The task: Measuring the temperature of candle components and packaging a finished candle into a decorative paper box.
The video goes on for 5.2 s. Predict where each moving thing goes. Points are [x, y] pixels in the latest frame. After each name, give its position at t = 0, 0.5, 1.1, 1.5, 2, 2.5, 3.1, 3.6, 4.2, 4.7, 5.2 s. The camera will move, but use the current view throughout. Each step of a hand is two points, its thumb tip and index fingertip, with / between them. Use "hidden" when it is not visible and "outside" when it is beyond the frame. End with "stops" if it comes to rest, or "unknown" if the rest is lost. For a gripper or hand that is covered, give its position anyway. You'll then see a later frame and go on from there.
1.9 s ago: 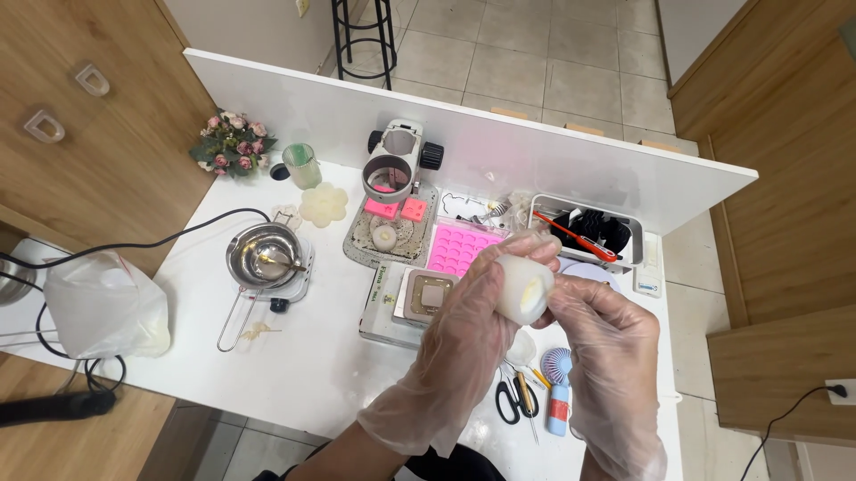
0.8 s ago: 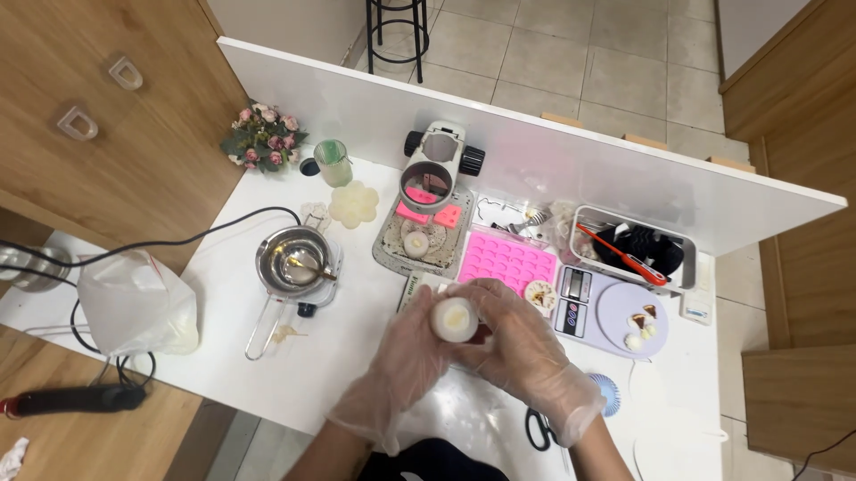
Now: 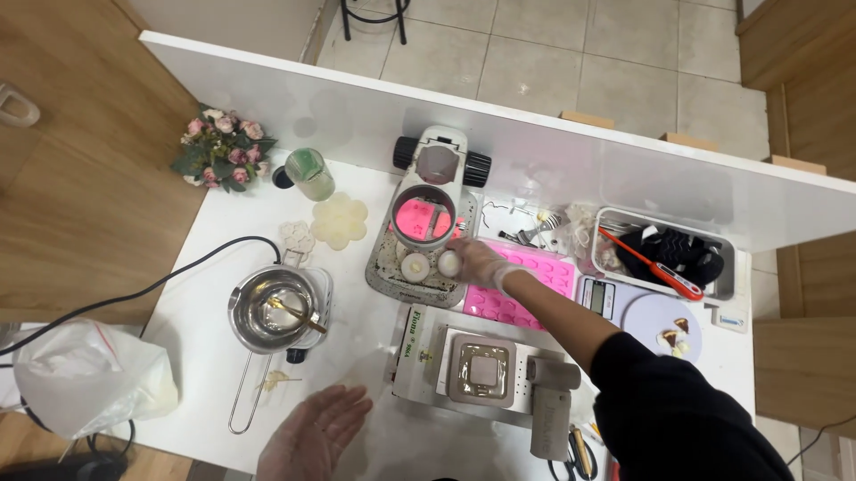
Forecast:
green and white folding paper gift box: [703, 470] [703, 470] [671, 434] outside [654, 437] [490, 455] [535, 462] [542, 479] [545, 471] [545, 458] outside
left hand: [305, 401]/[343, 389] [356, 374]/[397, 367] [538, 462]/[553, 449] [547, 470]/[554, 448] outside/[538, 384] outside/[422, 368] [531, 470]/[546, 420] outside/[538, 412] outside/[544, 428] outside/[544, 441] outside
right hand: [456, 277]/[446, 248] [793, 383]/[785, 357] [637, 458]/[681, 454] outside outside outside/[563, 450] outside/[551, 404] [561, 450]/[549, 427] [561, 460]/[566, 445] [562, 444]/[568, 438] [560, 478]/[565, 428]

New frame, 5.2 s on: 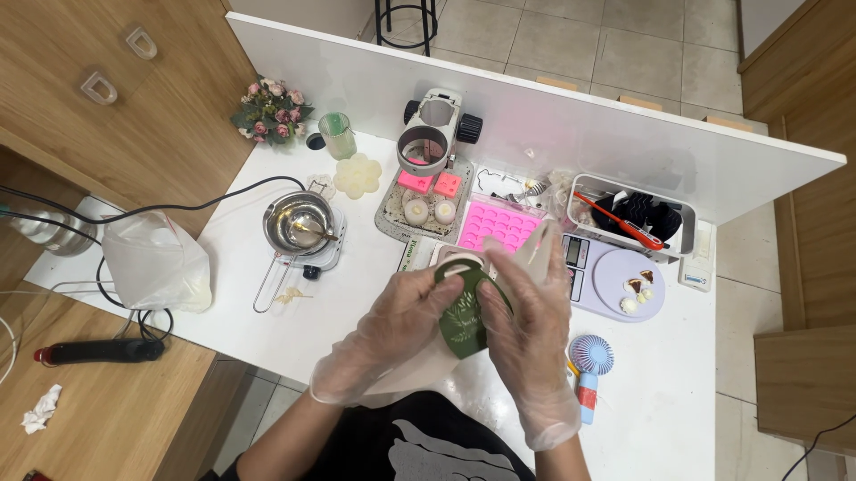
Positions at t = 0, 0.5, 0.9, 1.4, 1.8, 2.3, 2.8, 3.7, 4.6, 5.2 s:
green and white folding paper gift box: [468, 314] [472, 330] [468, 341] [472, 306] [487, 333] [476, 317] [458, 314] [459, 284] [479, 286] [482, 279]
left hand: [458, 284]/[467, 307] [479, 300]/[468, 326] [471, 310]/[452, 322] [449, 273]/[465, 280] [477, 306]/[483, 306] [474, 283]/[486, 273] [438, 274]/[443, 277] [443, 256]/[445, 240] [461, 282]/[468, 276] [469, 285]/[472, 269]
right hand: [479, 287]/[486, 254] [474, 295]/[483, 261] [480, 292]/[477, 270] [622, 309]/[661, 248] [513, 301]/[497, 252] [489, 295]/[504, 252] [548, 312]/[577, 240] [459, 316]/[454, 286] [493, 314]/[495, 259] [517, 282]/[497, 248]

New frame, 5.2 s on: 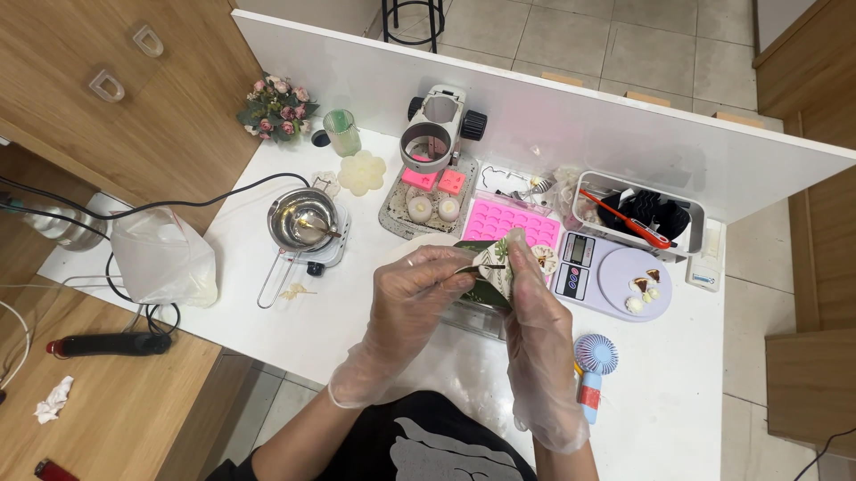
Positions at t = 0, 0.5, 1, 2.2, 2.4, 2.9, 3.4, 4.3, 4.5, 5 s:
green and white folding paper gift box: [487, 278] [471, 276] [469, 282] [457, 277] [456, 279] [459, 275] [469, 295] [481, 341] [484, 344] [465, 335]
left hand: [474, 284]/[477, 267] [469, 277]/[473, 257] [464, 275]/[464, 254] [487, 274]/[463, 250] [490, 273]/[471, 267] [466, 275]/[457, 280] [395, 249]/[329, 198] [485, 301]/[500, 273] [485, 302]/[497, 292] [460, 271]/[487, 270]
right hand: [522, 281]/[503, 247] [486, 293]/[490, 258] [496, 286]/[487, 277] [480, 272]/[485, 278] [484, 272]/[485, 279] [481, 288]/[484, 297] [521, 284]/[514, 291] [502, 305]/[498, 311] [503, 301]/[499, 315] [477, 288]/[479, 296]

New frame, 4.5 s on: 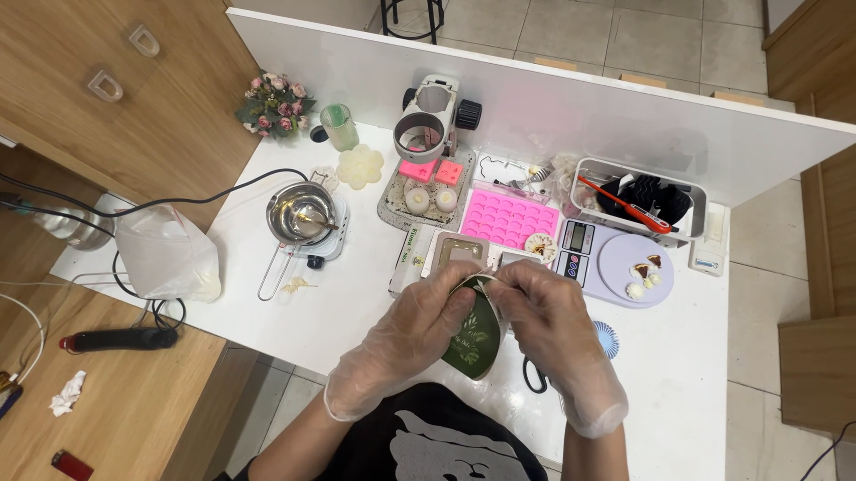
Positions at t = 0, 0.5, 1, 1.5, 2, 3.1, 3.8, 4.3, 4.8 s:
green and white folding paper gift box: [472, 334] [453, 326] [444, 317] [438, 325] [428, 314] [445, 328] [427, 360] [433, 306] [461, 262]
left hand: [471, 292]/[485, 283] [446, 261]/[475, 261] [454, 270]/[454, 263] [458, 273]/[455, 279] [443, 260]/[444, 260] [466, 273]/[461, 276] [471, 312]/[472, 314] [454, 242]/[458, 244] [428, 218]/[433, 221]
right hand: [491, 292]/[487, 305] [467, 279]/[468, 287] [465, 270]/[465, 276] [472, 264]/[467, 267] [482, 293]/[481, 269] [479, 291]/[478, 267] [486, 328]/[478, 322] [495, 291]/[502, 257] [556, 245]/[569, 193]

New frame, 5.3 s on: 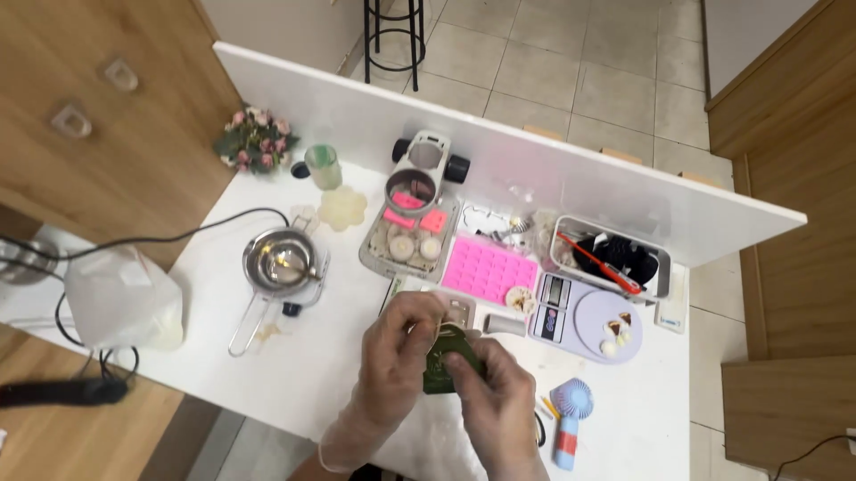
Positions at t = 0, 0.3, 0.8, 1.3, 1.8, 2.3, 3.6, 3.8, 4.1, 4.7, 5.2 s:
green and white folding paper gift box: [452, 361] [452, 414] outside outside outside outside outside outside outside outside outside
left hand: [434, 326]/[439, 320] [408, 391]/[412, 346] outside/[417, 436] outside/[401, 480] outside outside outside outside outside outside outside
right hand: [455, 365]/[453, 354] [477, 411]/[475, 405] outside outside outside outside outside outside outside outside outside

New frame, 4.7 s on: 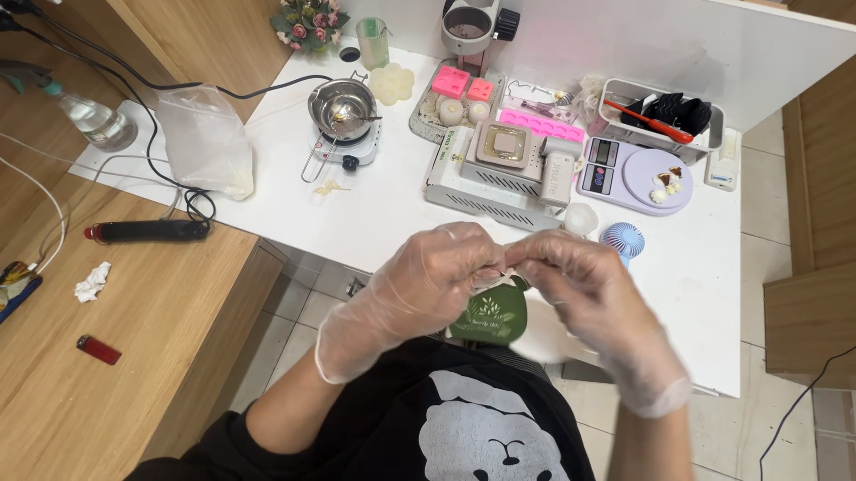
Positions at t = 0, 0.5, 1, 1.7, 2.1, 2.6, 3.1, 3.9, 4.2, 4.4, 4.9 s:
green and white folding paper gift box: [491, 311] [480, 344] [475, 357] [477, 362] [494, 390] [496, 385] [501, 369] [497, 291] [502, 296] [500, 306] [488, 312]
left hand: [494, 268]/[491, 274] [497, 280]/[497, 288] [493, 294]/[497, 290] [500, 296]/[501, 295] [501, 324]/[515, 317] [515, 313]/[509, 313] [503, 296]/[500, 298] [479, 252]/[475, 253] [486, 261]/[507, 219] [506, 299]/[506, 233] [464, 241]/[487, 284]
right hand: [521, 273]/[502, 262] [513, 298]/[512, 301] [523, 312]/[518, 313] [526, 313]/[522, 317] [516, 335]/[518, 332] [523, 333]/[524, 331] [527, 312]/[526, 313] [608, 257]/[569, 233] [526, 270]/[511, 268] [511, 271]/[503, 263] [511, 274]/[503, 274]

